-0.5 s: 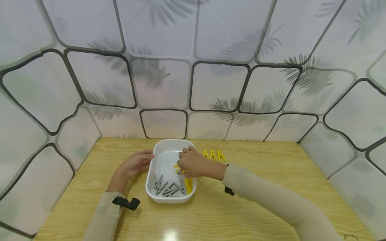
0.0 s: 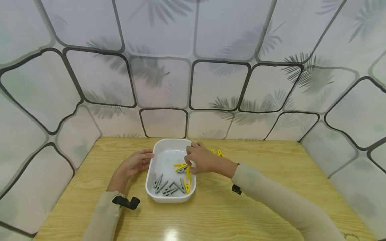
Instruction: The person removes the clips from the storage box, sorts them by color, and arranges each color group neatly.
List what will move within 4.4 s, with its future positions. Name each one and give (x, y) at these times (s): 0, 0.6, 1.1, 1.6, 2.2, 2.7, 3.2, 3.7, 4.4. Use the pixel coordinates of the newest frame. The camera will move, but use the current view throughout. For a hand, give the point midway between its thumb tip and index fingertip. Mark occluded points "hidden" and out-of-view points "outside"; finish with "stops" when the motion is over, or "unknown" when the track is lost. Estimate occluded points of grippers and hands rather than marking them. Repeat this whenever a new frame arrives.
yellow clothespin: (188, 173) (189, 157) (200, 146) (220, 143) (230, 148) (230, 152) (230, 150) (229, 153) (227, 155)
right hand: (191, 167) (194, 156) (205, 148) (225, 146) (234, 151) (234, 153) (235, 150) (234, 154) (229, 160)

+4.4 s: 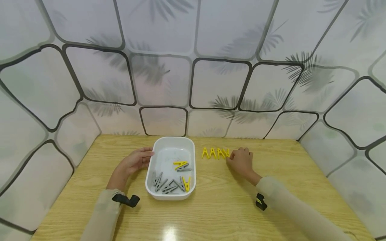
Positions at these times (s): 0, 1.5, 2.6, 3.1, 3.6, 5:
right hand: (229, 159) (225, 143) (179, 147) (177, 160) (181, 162) (181, 162)

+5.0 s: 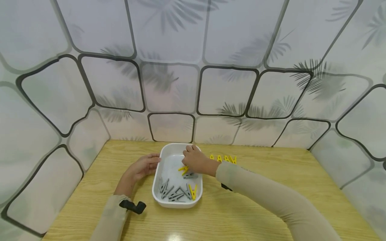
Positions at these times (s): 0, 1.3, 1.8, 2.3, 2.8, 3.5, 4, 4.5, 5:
yellow clothespin: (184, 169) (191, 157) (202, 147) (226, 137) (241, 142) (248, 144) (252, 143) (254, 143) (251, 143)
right hand: (187, 168) (193, 156) (205, 149) (229, 141) (244, 145) (251, 148) (255, 148) (258, 147) (254, 147)

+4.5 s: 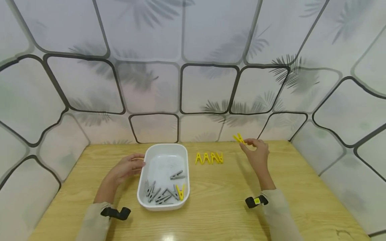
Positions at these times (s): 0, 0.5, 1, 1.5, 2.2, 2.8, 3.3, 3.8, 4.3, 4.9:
yellow clothespin: (239, 139) (236, 139) (233, 146) (228, 152) (228, 155) stops
right hand: (242, 143) (239, 143) (235, 150) (231, 154) (231, 157) (230, 158) (229, 160) (230, 160) (230, 158) (220, 148)

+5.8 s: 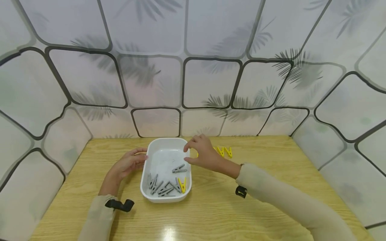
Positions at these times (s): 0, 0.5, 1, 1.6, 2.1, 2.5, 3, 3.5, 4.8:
yellow clothespin: (183, 185) (183, 185) (183, 185) (182, 186) (181, 186) (178, 184) (178, 184) (177, 178) (194, 153)
right hand: (185, 156) (179, 178) (182, 184) (179, 179) (180, 186) (176, 183) (176, 186) (175, 177) (195, 154)

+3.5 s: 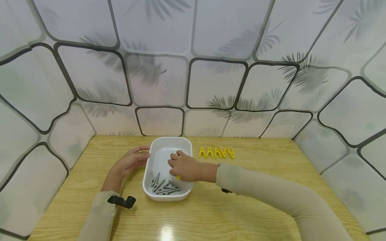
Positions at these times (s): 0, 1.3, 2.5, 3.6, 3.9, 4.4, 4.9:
yellow clothespin: (179, 177) (197, 153) (241, 145) (240, 153) stops
right hand: (177, 176) (198, 154) (243, 147) (243, 155) stops

